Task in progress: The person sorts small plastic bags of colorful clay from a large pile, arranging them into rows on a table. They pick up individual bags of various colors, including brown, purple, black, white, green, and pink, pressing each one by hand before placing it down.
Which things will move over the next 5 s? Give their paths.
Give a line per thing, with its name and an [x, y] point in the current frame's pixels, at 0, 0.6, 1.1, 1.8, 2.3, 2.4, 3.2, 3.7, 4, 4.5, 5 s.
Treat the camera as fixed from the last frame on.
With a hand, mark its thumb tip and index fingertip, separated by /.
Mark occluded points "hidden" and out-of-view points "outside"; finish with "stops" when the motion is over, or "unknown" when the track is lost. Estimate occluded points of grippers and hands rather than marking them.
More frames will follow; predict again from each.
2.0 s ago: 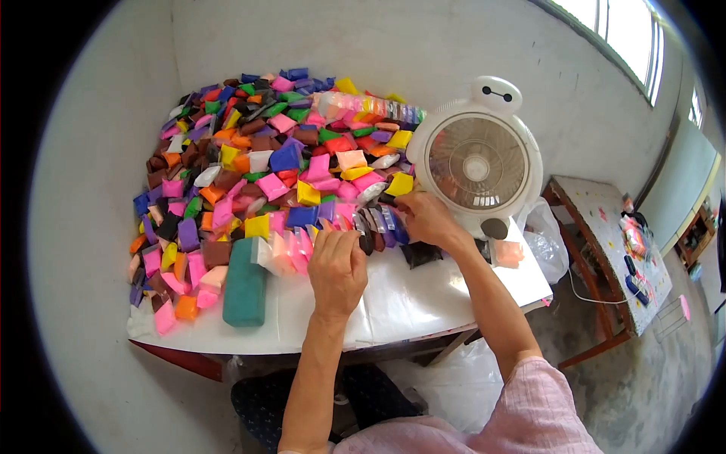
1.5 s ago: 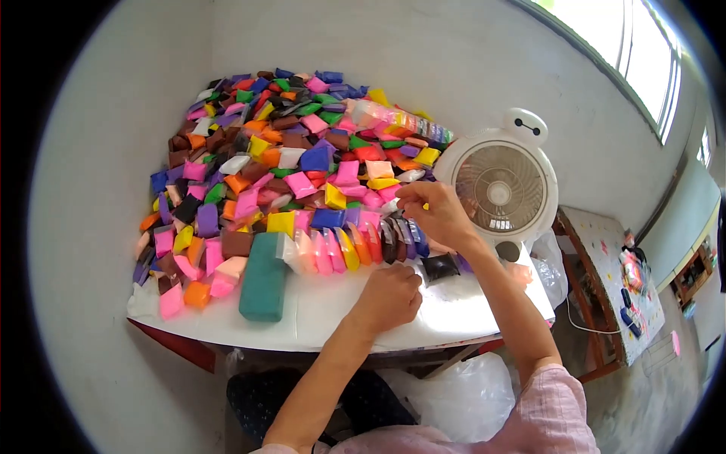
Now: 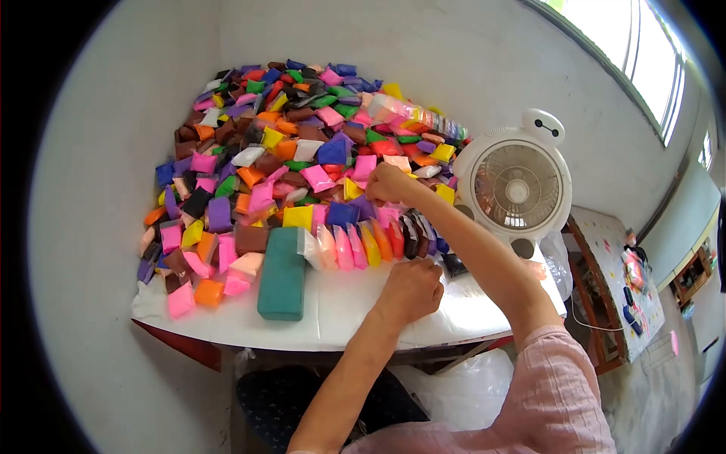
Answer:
peach clay bag: hidden hidden [454, 235] [457, 240] [466, 262] [469, 265] [475, 277] stops
pale peach clay bag: [537, 270] [537, 270] [537, 270] [537, 270] [537, 270] [537, 270] [535, 274] [534, 279] [538, 277] [525, 304] [525, 304]
black clay bag: [455, 264] [455, 264] [455, 264] [455, 264] [466, 287] [467, 290] [484, 305] stops
left hand: [436, 282]/[430, 284] [435, 282]/[429, 282] [435, 282]/[429, 282] [451, 289]/[448, 272] [450, 292]/[452, 275] [449, 292]/[451, 275] [457, 302]/[466, 279] [463, 310]/[475, 287] [470, 315]/[479, 287] [474, 322]/[478, 291] [472, 313]/[470, 286]
right hand: [370, 198]/[375, 199] [379, 182]/[381, 181] [465, 236]/[466, 238] [463, 247]/[467, 235] [472, 269]/[477, 254] [473, 272]/[477, 257] [542, 275]/[541, 266] [540, 284]/[547, 274] [540, 289]/[545, 284] [529, 311]/[536, 292] [540, 313]/[547, 297]

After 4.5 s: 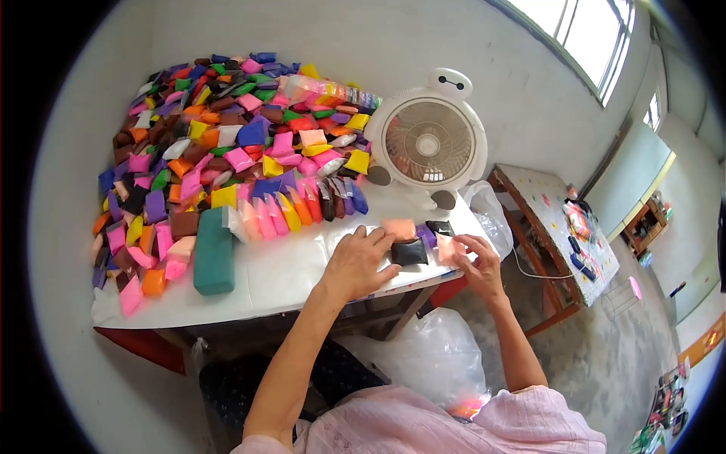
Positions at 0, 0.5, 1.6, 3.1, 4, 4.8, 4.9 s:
green clay bag: [160, 179] [160, 179] [157, 182] [371, 222] [367, 227] [376, 220] [373, 218]
left hand: [395, 269]/[395, 239] [391, 260]/[385, 234] [380, 254]/[380, 230] [373, 236]/[372, 226] [354, 224]/[360, 233] [367, 236]/[362, 236] [365, 235]/[361, 235]
right hand: [455, 255]/[458, 235] [467, 257]/[473, 241] [157, 177]/[172, 168] [368, 223]/[368, 220] [377, 209]/[374, 224] [383, 201]/[381, 219] [388, 206]/[388, 220]

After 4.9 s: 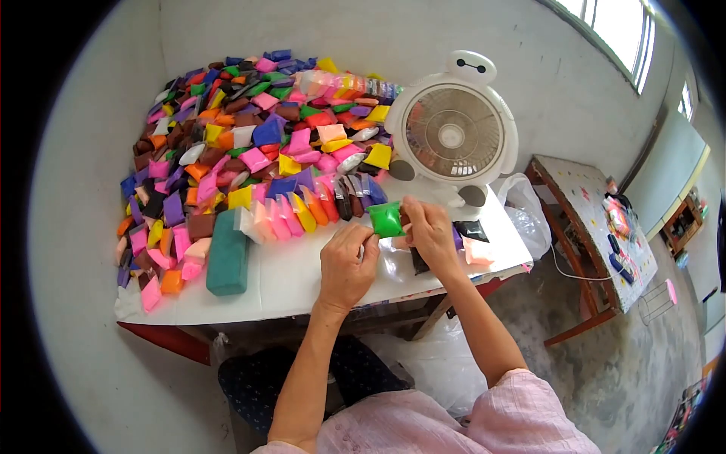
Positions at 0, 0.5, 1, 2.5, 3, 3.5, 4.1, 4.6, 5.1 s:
green clay bag: [386, 219] [384, 219] [392, 219] [390, 191] stops
left hand: [376, 239]/[371, 238] [375, 239]/[372, 237] [383, 252]/[383, 246] [376, 251]/[377, 243] [348, 346]/[349, 342] [332, 382]/[332, 379] [338, 390]/[338, 389] [345, 388]/[343, 386] [346, 390]/[342, 384]
right hand: [404, 206]/[405, 220] [403, 235]/[407, 232] [399, 227]/[406, 229] [404, 193]/[394, 169] [400, 208]/[395, 194] [366, 227]/[358, 201] [357, 233]/[345, 200] [335, 243]/[315, 208] [321, 245]/[301, 211]

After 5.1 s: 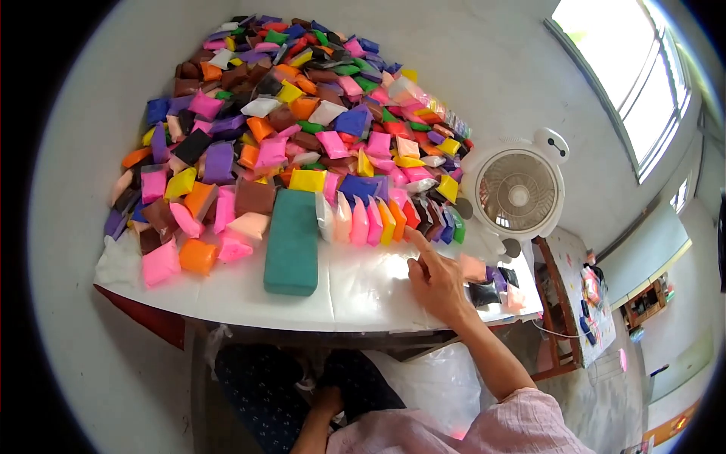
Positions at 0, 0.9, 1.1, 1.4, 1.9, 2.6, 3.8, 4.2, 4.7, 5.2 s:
left hand: [342, 403]/[337, 396] [338, 400]/[336, 397] [338, 401]/[336, 398] [338, 403]/[335, 398] [231, 401]/[235, 397] [229, 387]/[237, 379] [218, 362]/[228, 354] [212, 341]/[222, 334] [213, 335]/[222, 330] [213, 332]/[222, 327]
right hand: [413, 264]/[410, 227] [383, 265]/[377, 227] [382, 266]/[376, 227] [365, 269]/[361, 227] [300, 375]/[296, 364] [274, 347]/[270, 350] [344, 325]/[346, 315] [339, 324]/[341, 319] stops

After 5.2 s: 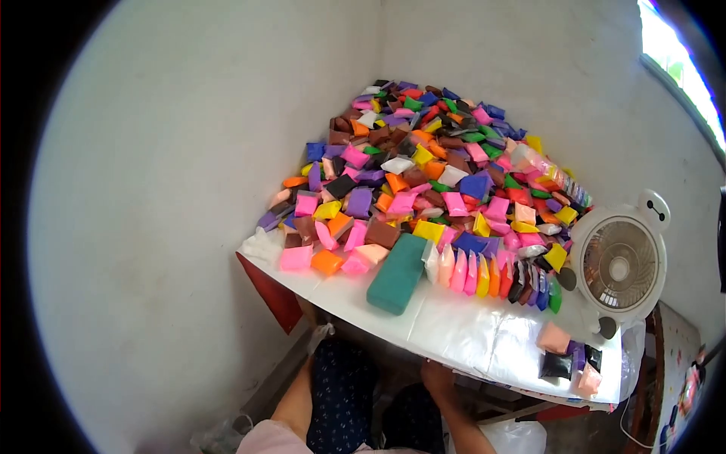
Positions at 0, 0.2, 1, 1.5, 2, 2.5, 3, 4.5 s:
left hand: [320, 327]/[329, 327] [319, 326]/[328, 327] [319, 319]/[327, 320] [321, 319]/[328, 320] [320, 319]/[326, 321] [319, 318]/[325, 320] [319, 320]/[325, 322] [314, 409]/[316, 410]
right hand: [425, 359]/[428, 359] [425, 357]/[428, 356] [422, 361]/[427, 351] [424, 362]/[427, 352] [423, 360]/[427, 350] [423, 361]/[428, 349] [421, 362]/[425, 349] [415, 380]/[416, 364]

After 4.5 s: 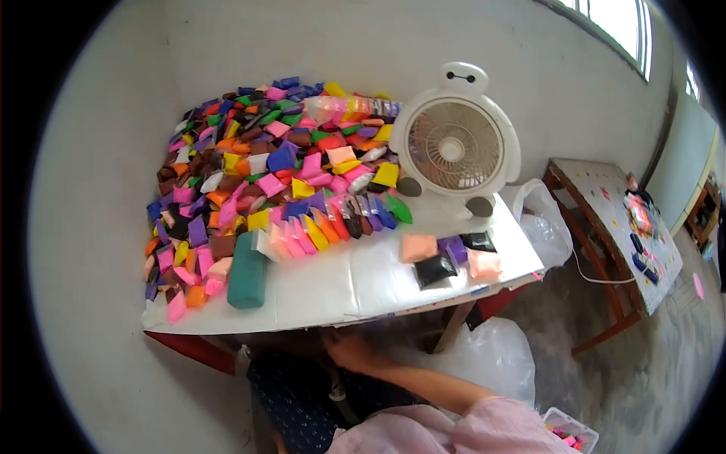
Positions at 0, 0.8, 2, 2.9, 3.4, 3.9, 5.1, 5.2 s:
white clay bag: [360, 183] [355, 186] [295, 272] [321, 267] [315, 272] [315, 277] [306, 280] [308, 264]
left hand: [291, 424]/[295, 423] [266, 402]/[264, 398] [293, 286]/[302, 277] [320, 285]/[321, 282] [315, 283]/[317, 279] [302, 270]/[311, 280] [298, 277]/[302, 274] [303, 284]/[303, 276]
right hand: [334, 350]/[325, 336] [356, 176]/[353, 173] [322, 282]/[307, 266] [306, 275]/[312, 270] [320, 248]/[323, 268] [314, 261]/[326, 278] [306, 285]/[324, 295] [311, 268]/[319, 285]

